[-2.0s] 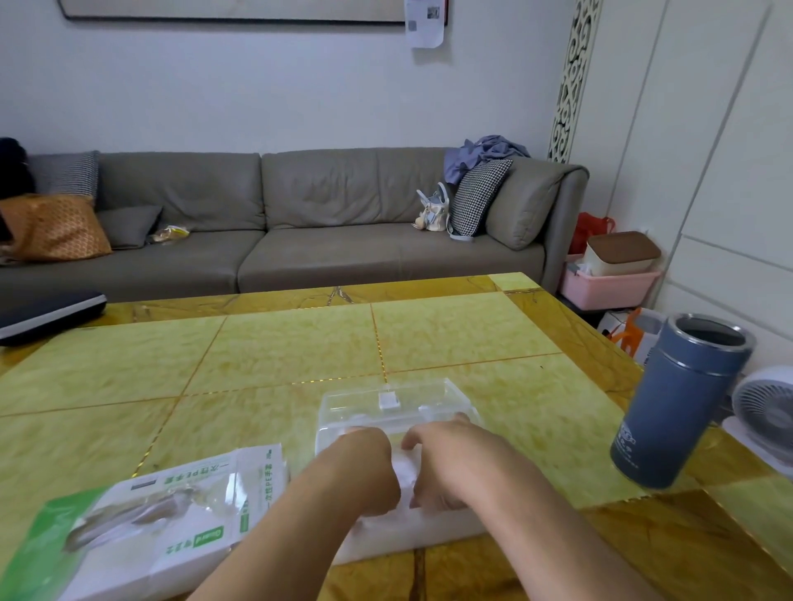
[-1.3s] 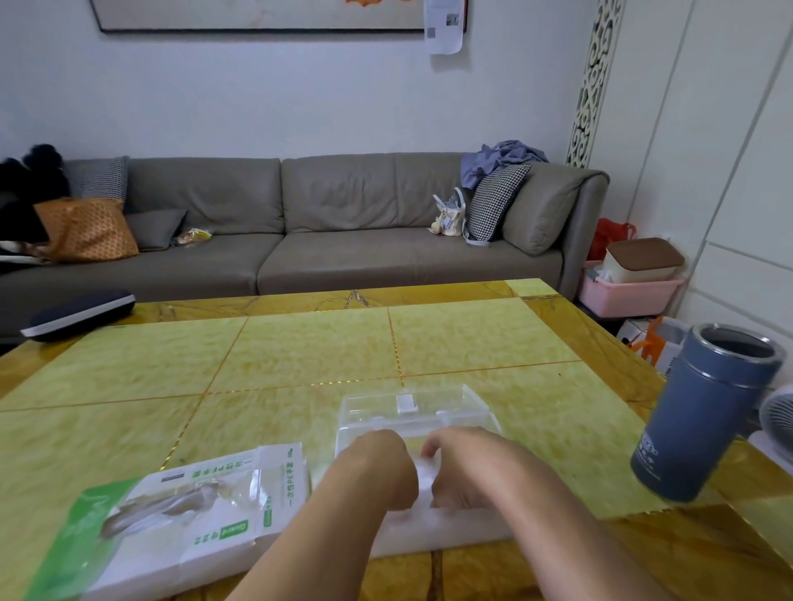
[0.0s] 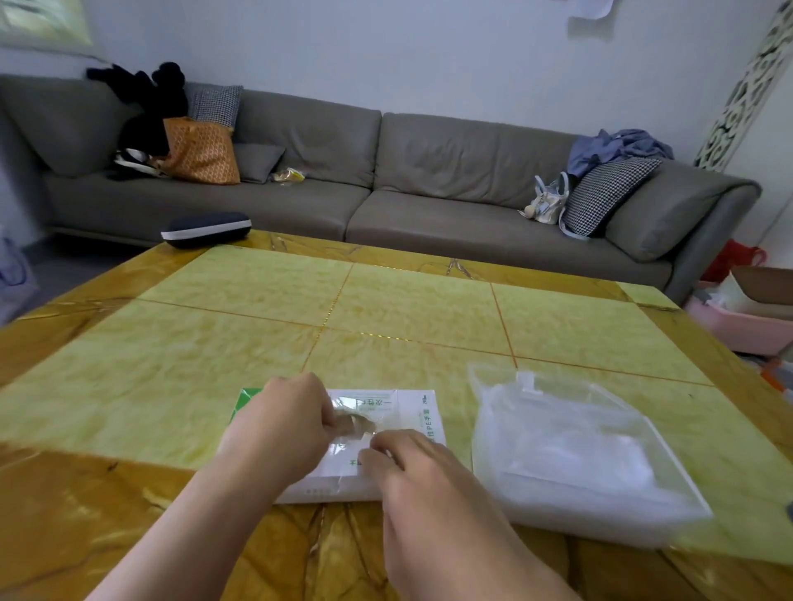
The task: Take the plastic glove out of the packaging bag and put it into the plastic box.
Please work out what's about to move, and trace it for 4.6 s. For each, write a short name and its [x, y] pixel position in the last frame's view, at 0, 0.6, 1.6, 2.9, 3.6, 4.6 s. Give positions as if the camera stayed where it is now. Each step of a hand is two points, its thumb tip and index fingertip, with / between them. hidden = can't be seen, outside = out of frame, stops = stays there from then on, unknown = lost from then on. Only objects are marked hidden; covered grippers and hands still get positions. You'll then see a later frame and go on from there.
clear plastic glove: [347, 424] [320, 401] [435, 412] [606, 438] [586, 451] [582, 447]
left hand: [327, 420]/[310, 443] [296, 361]/[309, 377] [395, 381]/[402, 397] [607, 475]/[549, 422] [593, 494]/[548, 424] [517, 405]/[561, 405]
right hand: [388, 490]/[354, 436] [393, 494]/[353, 450] [474, 413]/[478, 378] [674, 430]/[663, 426] [613, 481]/[613, 480] [636, 454]/[602, 433]

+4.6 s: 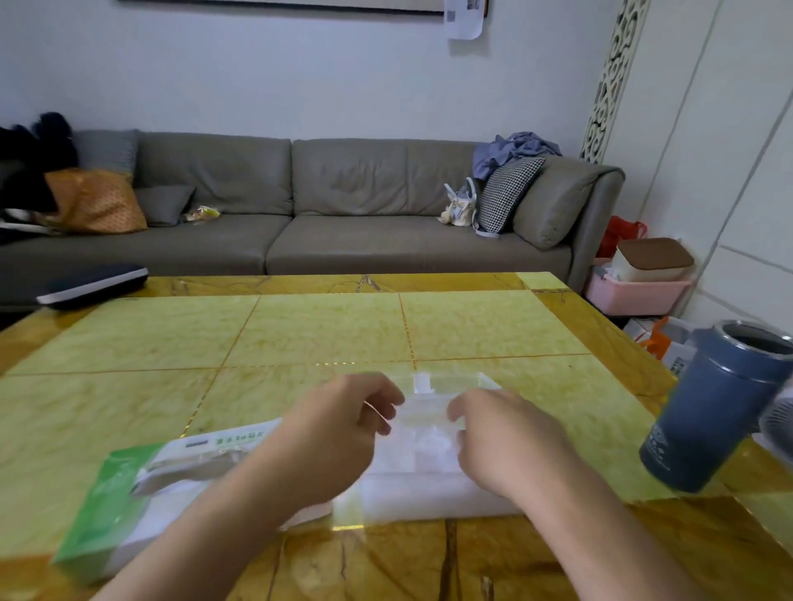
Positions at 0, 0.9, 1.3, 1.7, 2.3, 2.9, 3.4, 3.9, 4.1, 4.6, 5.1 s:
clear plastic glove: hidden hidden [229, 472] [204, 469] [218, 413] [322, 419] [432, 412] [453, 433] [446, 440] [438, 451] [434, 456]
left hand: [362, 413]/[402, 405] [195, 476]/[205, 488] [212, 454]/[202, 480] [204, 445]/[186, 452] [171, 398]/[200, 397] [279, 428]/[283, 433] [394, 357]/[403, 336] [432, 471]/[433, 430] [447, 482]/[438, 446] [415, 463]/[408, 444] [403, 461]/[406, 449]
right hand: [479, 435]/[457, 421] [259, 527]/[216, 497] [260, 525]/[213, 500] [257, 527]/[220, 502] [250, 408]/[247, 424] [372, 381]/[385, 399] [481, 399]/[480, 402] [529, 415]/[504, 398] [488, 408]/[472, 397] [459, 468]/[434, 431] [447, 476]/[425, 431]

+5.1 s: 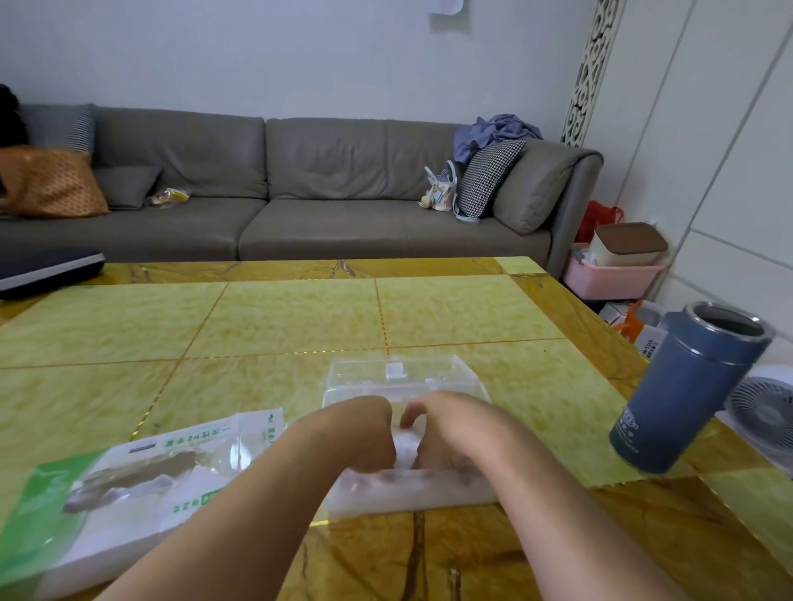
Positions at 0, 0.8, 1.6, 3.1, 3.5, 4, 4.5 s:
clear plastic glove: hidden hidden [113, 476] [395, 375] [412, 413] [403, 426] [400, 432]
left hand: [373, 452]/[376, 440] [89, 476]/[120, 484] [114, 438]/[87, 461] [280, 367]/[260, 358] [384, 425]/[387, 413] [402, 456]/[395, 423] [367, 437]/[364, 429]
right hand: [418, 467]/[397, 420] [217, 494]/[168, 462] [194, 530]/[150, 513] [459, 365]/[456, 372] [445, 386]/[454, 386] [428, 387]/[419, 391] [412, 453]/[411, 421]

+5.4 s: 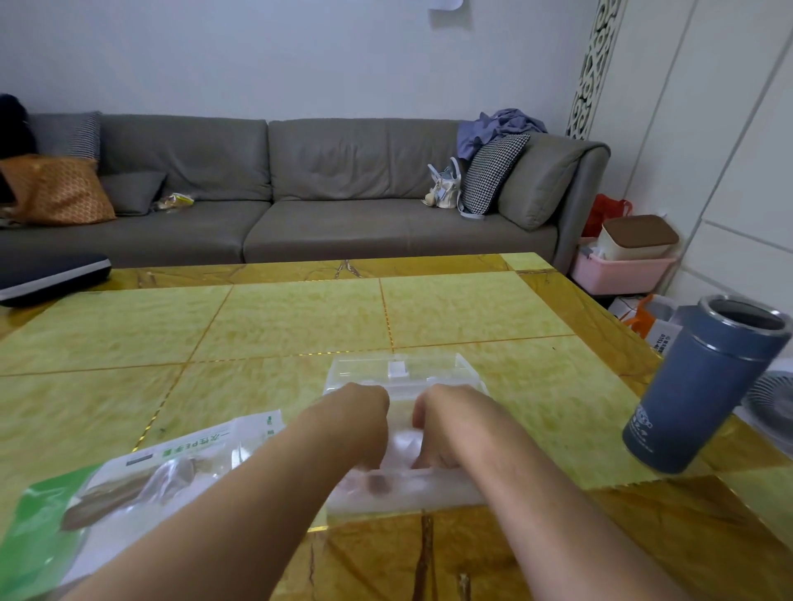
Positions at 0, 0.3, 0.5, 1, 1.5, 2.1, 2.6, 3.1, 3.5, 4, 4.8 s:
clear plastic glove: [401, 446] [410, 439] [411, 427] hidden hidden hidden hidden hidden hidden hidden hidden
clear plastic glove: hidden hidden hidden [164, 476] [86, 422] [198, 441] [272, 428] [370, 366] [420, 394] [422, 421] [406, 443]
left hand: [365, 460]/[372, 423] [387, 453]/[367, 450] [364, 443]/[379, 397] [161, 459]/[160, 445] [24, 370]/[58, 383] [141, 408]/[191, 398] [240, 443]/[245, 451] [310, 371]/[308, 362] [394, 384]/[407, 388] [397, 454]/[382, 419] [371, 466]/[373, 422]
right hand: [413, 469]/[417, 430] [422, 448]/[420, 422] [421, 426]/[414, 391] [252, 492]/[205, 463] [204, 540]/[157, 503] [186, 452]/[190, 473] [319, 414]/[318, 389] [444, 350]/[438, 355] [461, 378]/[470, 386] [473, 391]/[483, 396] [426, 470]/[426, 421]

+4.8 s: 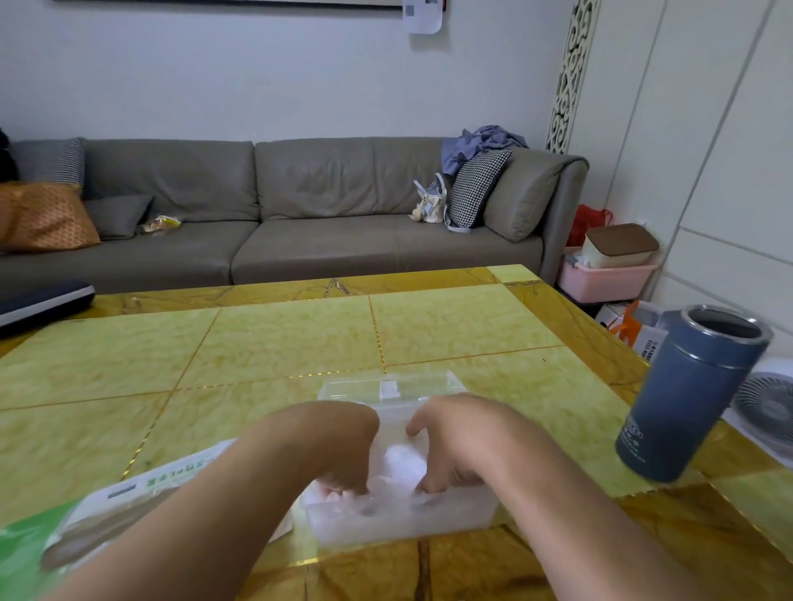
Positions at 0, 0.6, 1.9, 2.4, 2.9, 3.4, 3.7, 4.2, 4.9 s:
clear plastic glove: hidden hidden hidden [56, 507] [66, 493] [126, 487] [179, 451] [217, 443] [410, 423]
left hand: [364, 492]/[365, 445] [345, 497]/[354, 462] [94, 545]/[110, 561] [43, 435]/[30, 413] [8, 437]/[35, 443] [78, 418]/[103, 442] [102, 426]/[101, 427] [151, 436]/[108, 390] [388, 415]/[405, 392]
right hand: [420, 493]/[419, 441] [426, 502]/[417, 460] [201, 591]/[133, 548] [212, 590]/[139, 552] [206, 592]/[146, 548] [83, 545]/[131, 523] [252, 431]/[236, 446] [252, 409]/[276, 420] [432, 396]/[444, 412]

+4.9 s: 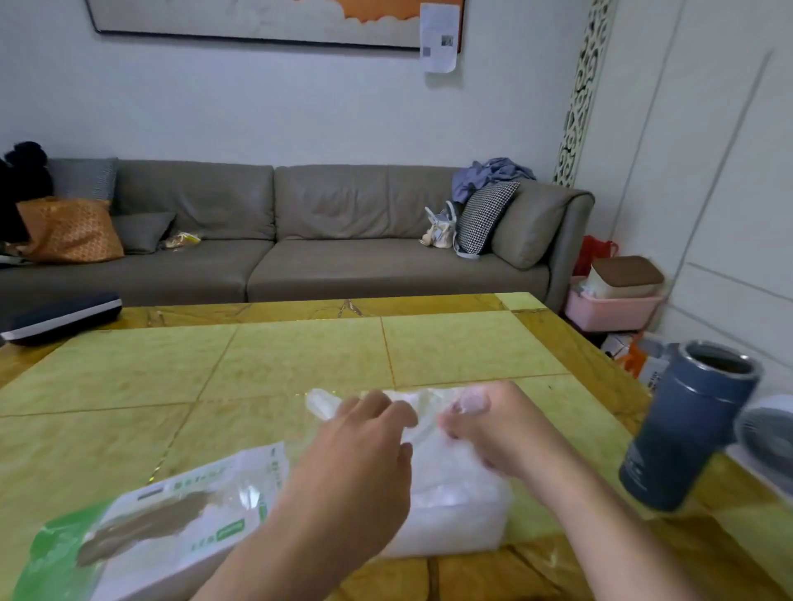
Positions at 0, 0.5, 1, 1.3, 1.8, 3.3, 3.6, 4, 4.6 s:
clear plastic glove: [428, 440] [434, 466] [412, 467] [412, 487] [406, 492] hidden hidden hidden hidden
left hand: [409, 431]/[425, 411] [426, 502]/[409, 450] [420, 504]/[402, 438] [381, 501]/[384, 463] [373, 522]/[389, 472] [145, 526]/[134, 551] [182, 502]/[159, 521] [124, 446]/[123, 462] [188, 505]/[142, 515]
right hand: [447, 417]/[458, 431] [474, 436]/[482, 408] [428, 494]/[424, 453] [422, 514]/[420, 460] [434, 522]/[424, 481] outside/[288, 559] [201, 594]/[170, 534] outside/[197, 600] [221, 583]/[175, 528]

